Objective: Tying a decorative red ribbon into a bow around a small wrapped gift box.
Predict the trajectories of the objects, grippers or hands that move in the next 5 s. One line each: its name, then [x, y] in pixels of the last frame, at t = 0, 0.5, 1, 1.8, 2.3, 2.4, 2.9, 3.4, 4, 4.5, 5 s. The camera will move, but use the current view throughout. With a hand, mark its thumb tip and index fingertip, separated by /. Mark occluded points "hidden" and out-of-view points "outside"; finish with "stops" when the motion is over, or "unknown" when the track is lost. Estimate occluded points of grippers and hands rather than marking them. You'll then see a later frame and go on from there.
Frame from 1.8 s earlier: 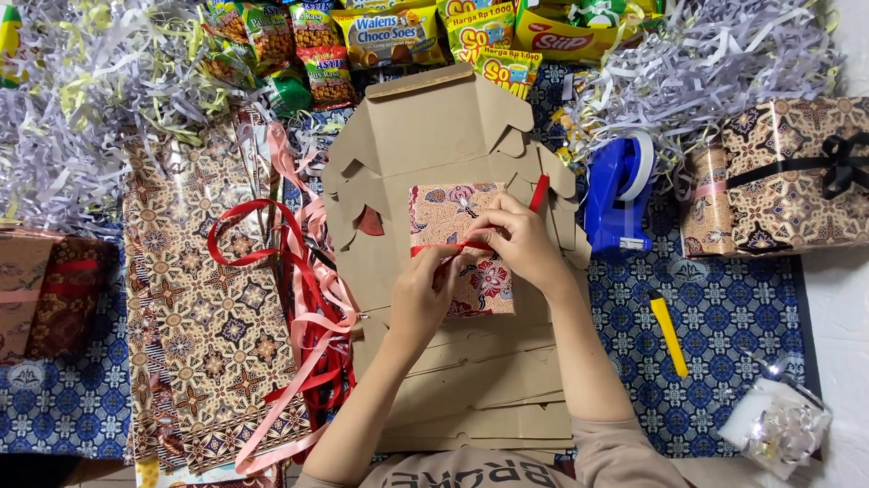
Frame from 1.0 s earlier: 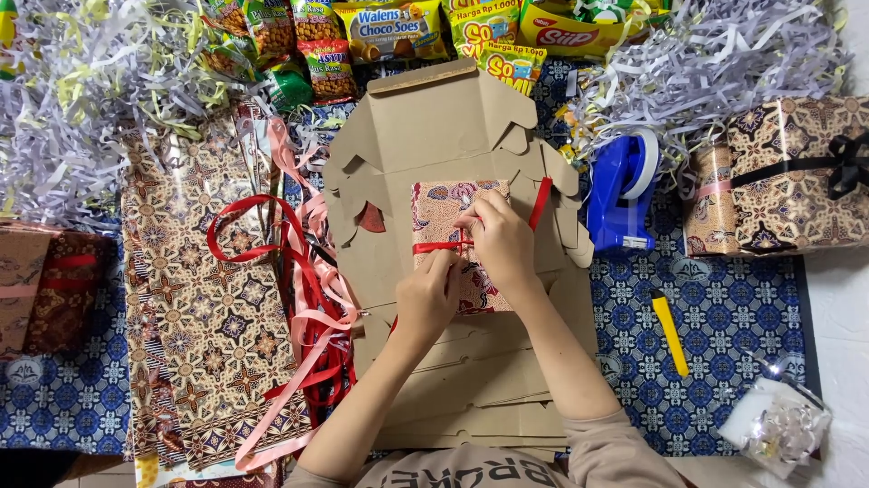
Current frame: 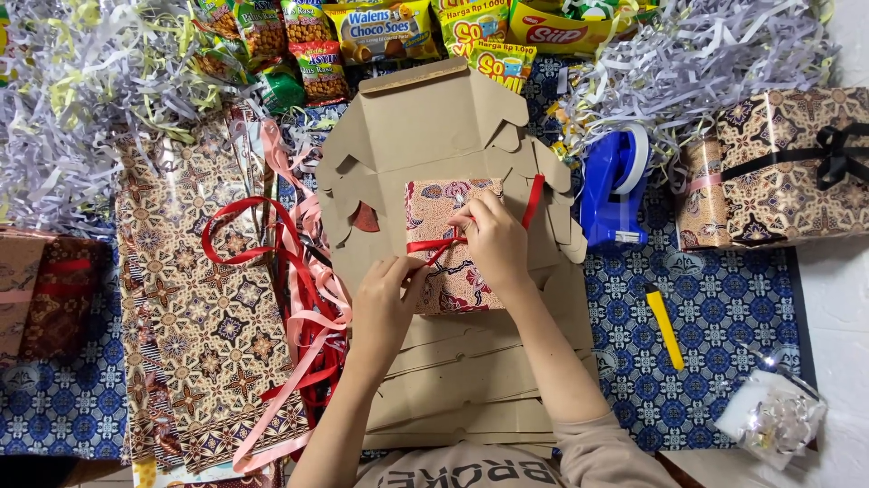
red satin bow ribbon: [449, 244] [449, 243] [448, 244] [447, 244] [448, 244] [447, 244] [449, 245] [448, 245] [449, 246] [446, 242] [449, 225]
left hand: [424, 270]/[422, 269] [414, 268]/[428, 266] [424, 287]/[419, 275] [426, 278]/[431, 248] [437, 293]/[425, 257] [434, 296]/[419, 264] [431, 296]/[428, 287] [433, 284]/[434, 274] [437, 296]/[441, 291] [448, 247]/[447, 244] [446, 215]/[449, 206]

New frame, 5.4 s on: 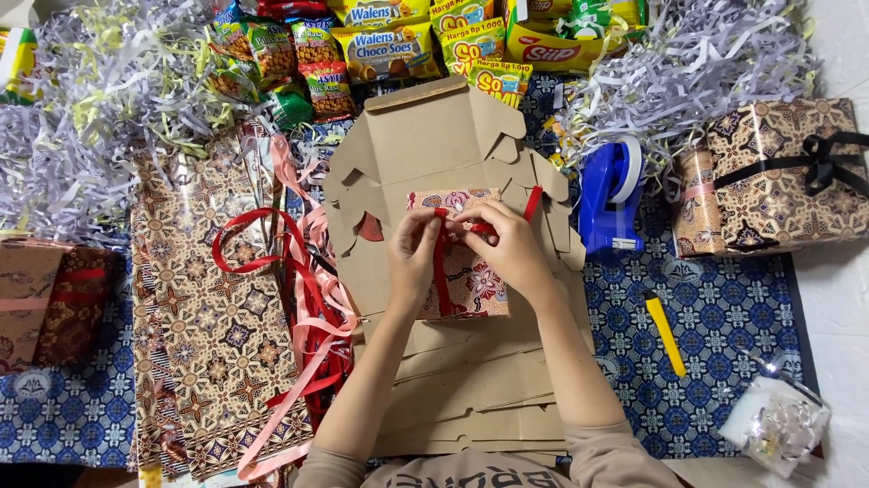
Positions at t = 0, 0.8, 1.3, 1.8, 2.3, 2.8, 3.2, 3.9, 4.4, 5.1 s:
left hand: [431, 220]/[438, 211] [444, 223]/[450, 216] [440, 222]/[443, 213] [436, 222]/[441, 213] [438, 223]/[443, 216] [435, 219]/[441, 213] [438, 222]/[443, 216] [441, 223]/[445, 214] [445, 223]/[449, 208] [463, 235]/[463, 222]
right hand: [459, 236]/[451, 220] [472, 215]/[471, 198] [458, 229]/[462, 210] [459, 240]/[467, 230] [455, 236]/[460, 231] [458, 232]/[462, 229] [459, 235]/[461, 231] [461, 234]/[465, 230] [461, 233]/[462, 234] [466, 233]/[471, 235]

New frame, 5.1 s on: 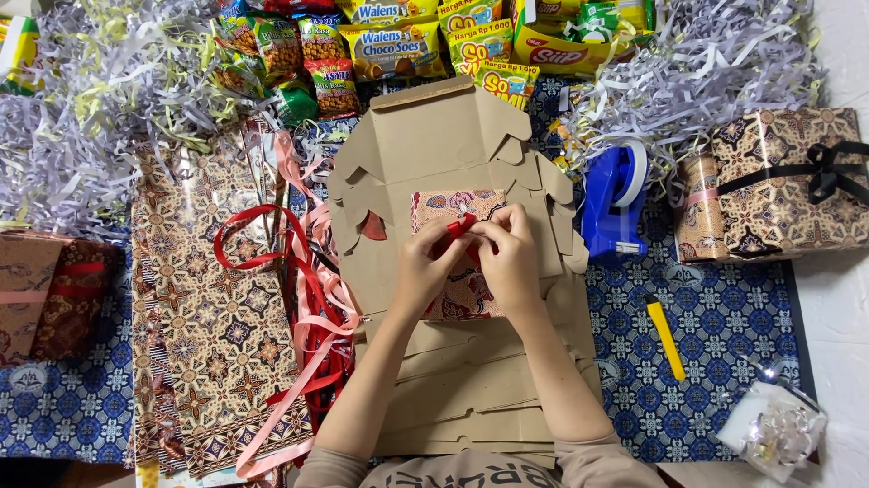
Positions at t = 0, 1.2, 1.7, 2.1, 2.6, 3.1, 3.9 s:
left hand: [468, 236]/[468, 223] [460, 231]/[464, 229] [462, 234]/[466, 229] [460, 235]/[462, 230] [457, 230]/[453, 223] [454, 230]/[444, 231] [451, 228]/[442, 230]
right hand: [470, 234]/[476, 236] [468, 227]/[458, 219] [474, 224]/[469, 230] [473, 224]/[471, 230] [475, 225]/[473, 232] [466, 244]/[472, 219] [457, 243]/[463, 224]

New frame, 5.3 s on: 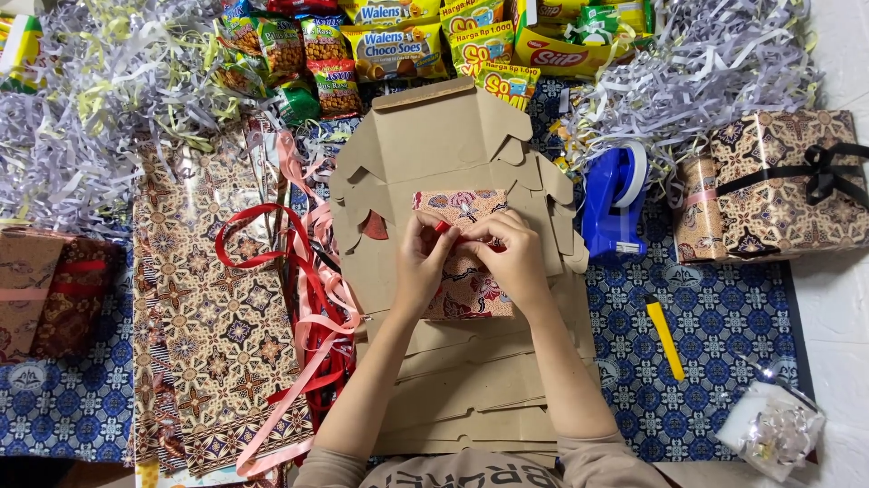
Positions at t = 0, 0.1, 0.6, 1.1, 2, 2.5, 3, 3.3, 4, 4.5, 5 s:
red satin bow ribbon: [448, 232] [447, 232] [449, 231] [455, 237] [455, 237] [462, 235] [458, 239] [452, 245] [459, 248] stops
left hand: [452, 227]/[441, 229] [452, 227]/[441, 229] [455, 223]/[443, 229] [453, 225]/[443, 231] [459, 228]/[448, 231] [458, 227]/[446, 233] [457, 242]/[440, 253] [450, 257]/[437, 268] [451, 287]/[444, 278] [468, 300]/[467, 274] [472, 310]/[455, 281]
right hand: [459, 242]/[467, 239] [462, 240]/[469, 238] [469, 234]/[465, 231] [468, 242]/[467, 235] [465, 248]/[468, 237] [479, 216]/[485, 212] [473, 212]/[472, 210] [470, 213]/[468, 212] [474, 216]/[472, 207] [495, 244]/[498, 232] [517, 233]/[509, 228]

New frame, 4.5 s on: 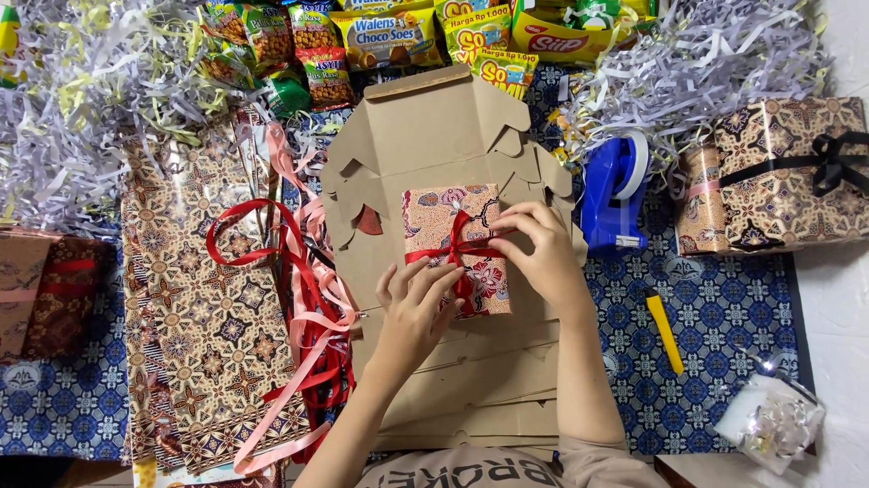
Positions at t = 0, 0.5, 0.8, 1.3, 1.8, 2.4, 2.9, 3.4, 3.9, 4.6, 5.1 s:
left hand: [463, 299]/[461, 272] [467, 308]/[449, 279] [438, 280]/[437, 279] [417, 277]/[427, 268] [456, 266]/[447, 253] [454, 250]/[449, 245] [451, 250]/[450, 248] [459, 250]/[451, 248] [463, 235]/[455, 227] [469, 241]/[457, 235] [456, 228]/[452, 222]
right hand: [490, 241]/[493, 229] [512, 230]/[504, 225] [510, 265]/[478, 245] [480, 296]/[474, 278] [470, 301]/[480, 274] [506, 264]/[510, 267] [510, 266]/[514, 269] [517, 261]/[520, 249] [492, 263]/[485, 251] [480, 267]/[475, 250] [484, 268]/[471, 247]

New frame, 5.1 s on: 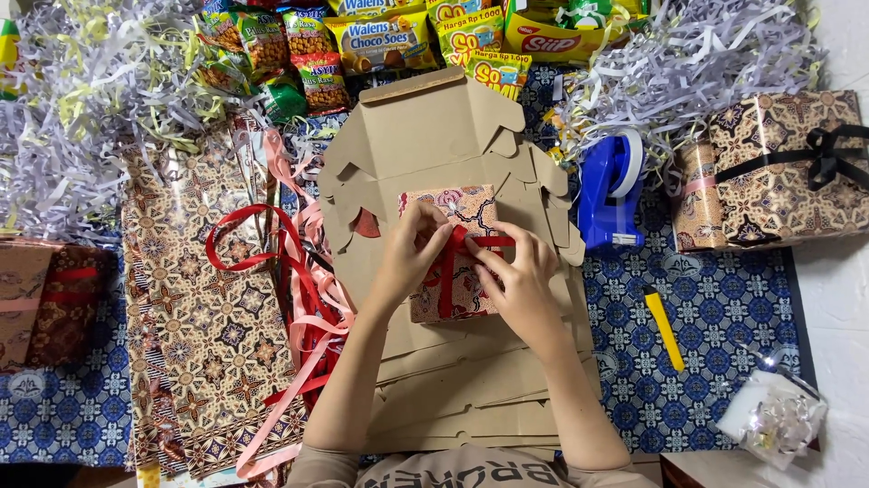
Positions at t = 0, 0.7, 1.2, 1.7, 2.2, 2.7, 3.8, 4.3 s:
left hand: [451, 227]/[447, 222] [448, 216]/[444, 199] [428, 220]/[430, 209] [437, 278]/[434, 264] [441, 262]/[436, 256] [435, 252]/[430, 255] [443, 276]/[445, 266] [436, 257]/[448, 255]
right hand: [480, 267]/[466, 246] [478, 261]/[478, 250] [474, 260]/[469, 231] [463, 272]/[462, 266] [437, 258]/[451, 246] [447, 255]/[449, 250] [451, 246]/[453, 245] [457, 245]/[467, 246]

